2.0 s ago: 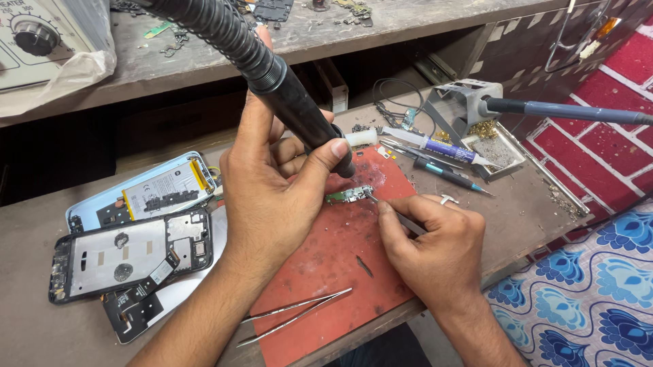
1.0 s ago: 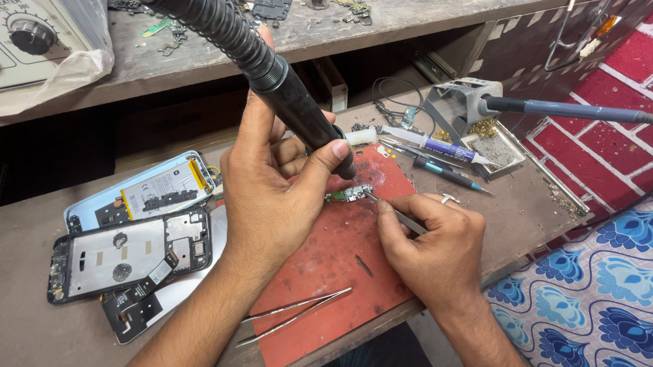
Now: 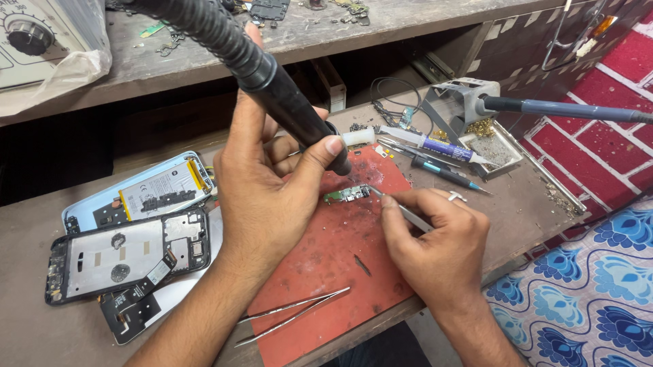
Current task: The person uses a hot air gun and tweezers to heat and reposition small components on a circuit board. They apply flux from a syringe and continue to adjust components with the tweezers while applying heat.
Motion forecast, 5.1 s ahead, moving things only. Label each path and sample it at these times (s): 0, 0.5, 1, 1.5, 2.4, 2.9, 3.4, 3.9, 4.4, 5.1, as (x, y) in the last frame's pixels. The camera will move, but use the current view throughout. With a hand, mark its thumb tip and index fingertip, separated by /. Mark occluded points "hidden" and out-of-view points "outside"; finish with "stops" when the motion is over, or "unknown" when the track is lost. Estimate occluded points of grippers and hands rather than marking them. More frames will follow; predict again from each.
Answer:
black hot air gun: (283, 99) (273, 97) (268, 96) (263, 94) (269, 93) (268, 94) (267, 94) (269, 91) (264, 94) (261, 92)
curved-tip metal tweezers: (406, 212) (417, 212) (413, 208) (413, 208) (413, 208) (413, 208) (413, 208) (413, 208) (413, 208) (438, 194)
flux paste syringe with purple label: (438, 146) (438, 146) (438, 146) (498, 96) (420, 146) (419, 147) (419, 147) (455, 104) (438, 139) (438, 139)
left hand: (330, 138)/(264, 51) (325, 136)/(246, 41) (322, 132)/(239, 33) (317, 129)/(221, 38) (319, 135)/(236, 46) (323, 133)/(244, 34) (315, 142)/(238, 54) (318, 135)/(237, 44) (317, 129)/(228, 29) (317, 129)/(229, 35)
right hand: (390, 199)/(395, 199) (402, 198)/(413, 196) (449, 153)/(441, 129) (466, 129)/(549, 26) (390, 166)/(481, 86) (387, 167)/(473, 86) (388, 168)/(473, 87) (458, 131)/(454, 75) (437, 160)/(448, 153) (425, 185)/(428, 157)

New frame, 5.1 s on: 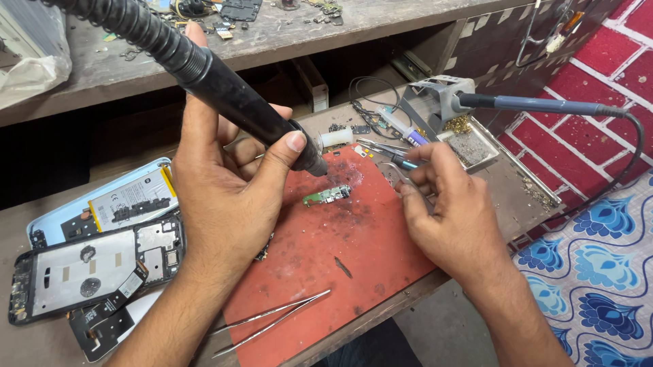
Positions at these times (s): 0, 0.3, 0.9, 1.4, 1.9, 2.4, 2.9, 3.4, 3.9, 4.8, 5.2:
curved-tip metal tweezers: (419, 195) (413, 190) (414, 189) (416, 208) (383, 229) (394, 180) (409, 187) (404, 209) (404, 211) (403, 212) (386, 215)
left hand: (294, 134)/(199, 42) (292, 140)/(195, 45) (291, 140)/(208, 47) (291, 142)/(215, 54) (292, 140)/(211, 50) (293, 134)/(201, 36) (287, 140)/(203, 51) (290, 140)/(197, 52) (291, 138)/(199, 43) (287, 149)/(205, 65) (293, 142)/(208, 54)
right hand: (406, 186)/(408, 158) (394, 185)/(390, 168) (393, 183)/(390, 171) (392, 221)/(389, 199) (375, 239)/(368, 220) (387, 183)/(385, 176) (407, 189)/(404, 177) (404, 217)/(406, 206) (406, 220)/(407, 210) (404, 220)/(406, 209) (384, 216)/(387, 210)

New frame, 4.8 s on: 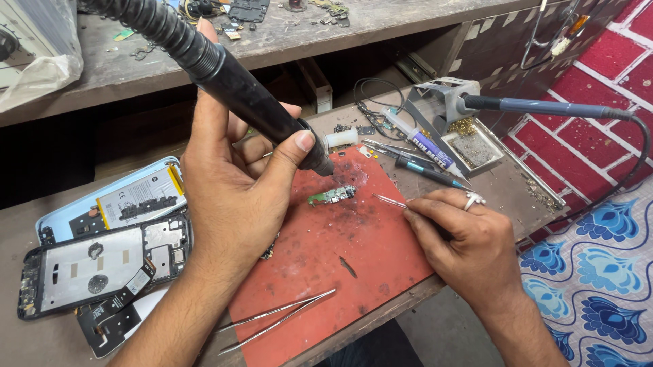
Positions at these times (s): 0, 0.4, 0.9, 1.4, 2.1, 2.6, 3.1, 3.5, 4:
black hot air gun: (246, 96) (253, 95) (262, 98) (270, 102) (273, 103) (281, 107) (285, 109) stops
curved-tip metal tweezers: (410, 209) (394, 211) (382, 222) stops
left hand: (296, 142)/(218, 58) (303, 136)/(221, 47) (313, 136)/(241, 46) (321, 145)/(264, 65) (322, 150)/(263, 62) (326, 152)/(261, 52) (324, 156)/(267, 59) (328, 152)/(267, 52) (323, 160)/(264, 71)
right hand: (411, 216)/(413, 206) (391, 212)/(394, 206) (372, 215)/(378, 212) stops

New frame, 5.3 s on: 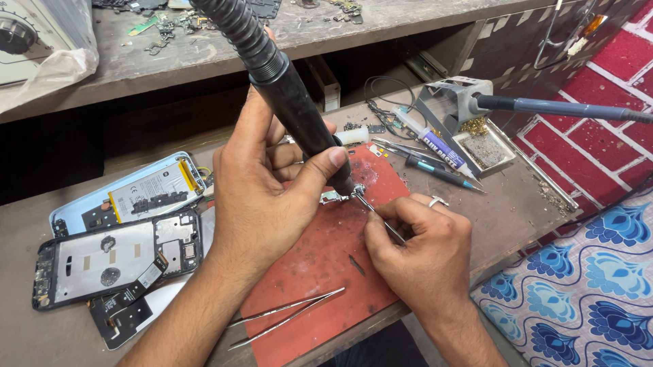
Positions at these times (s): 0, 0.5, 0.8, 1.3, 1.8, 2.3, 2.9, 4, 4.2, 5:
black hot air gun: (292, 106) (293, 106) (290, 104) (285, 102) (257, 92) (260, 92) (262, 93) (261, 92) (248, 87) (258, 92)
left hand: (332, 153)/(273, 53) (333, 153)/(275, 54) (333, 153)/(271, 53) (330, 150)/(267, 51) (318, 124)/(235, 30) (313, 133)/(242, 50) (317, 134)/(237, 40) (316, 131)/(248, 52) (303, 129)/(222, 52) (311, 130)/(256, 59)

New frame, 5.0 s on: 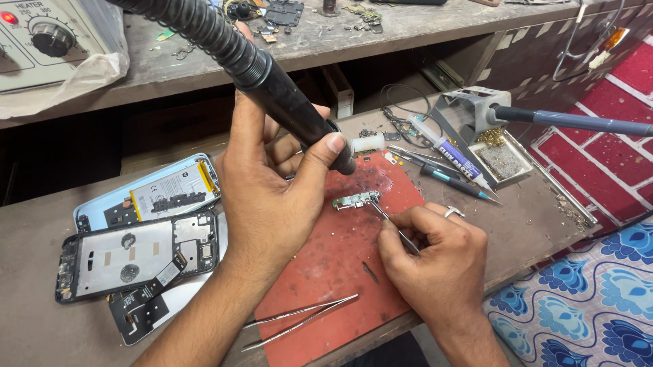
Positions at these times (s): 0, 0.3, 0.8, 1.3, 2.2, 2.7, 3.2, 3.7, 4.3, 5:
black hot air gun: (283, 100) (284, 101) (285, 101) (287, 101) (287, 102) (292, 106) (308, 112) stops
left hand: (332, 138)/(282, 68) (334, 139)/(277, 64) (334, 138)/(274, 62) (334, 140)/(280, 68) (338, 142)/(279, 65) (340, 144)/(279, 64) (350, 155)/(299, 70) stops

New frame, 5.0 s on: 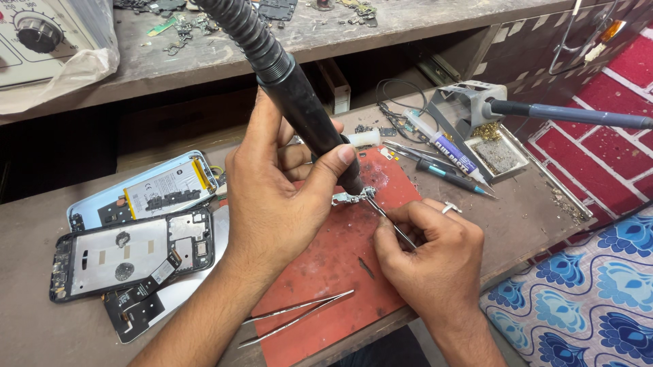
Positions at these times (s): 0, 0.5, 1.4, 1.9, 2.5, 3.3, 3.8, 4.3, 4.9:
curved-tip metal tweezers: (394, 225) (401, 222) (412, 208) stops
left hand: (343, 149)/(290, 64) (341, 150)/(288, 65) (343, 152)/(283, 59) (343, 153)/(285, 62) (343, 140)/(277, 40) (337, 144)/(274, 50) (337, 146)/(279, 52) (340, 144)/(278, 46) (342, 147)/(291, 60)
right hand: (385, 221)/(392, 220) (391, 213)/(398, 214) (407, 204)/(411, 202) stops

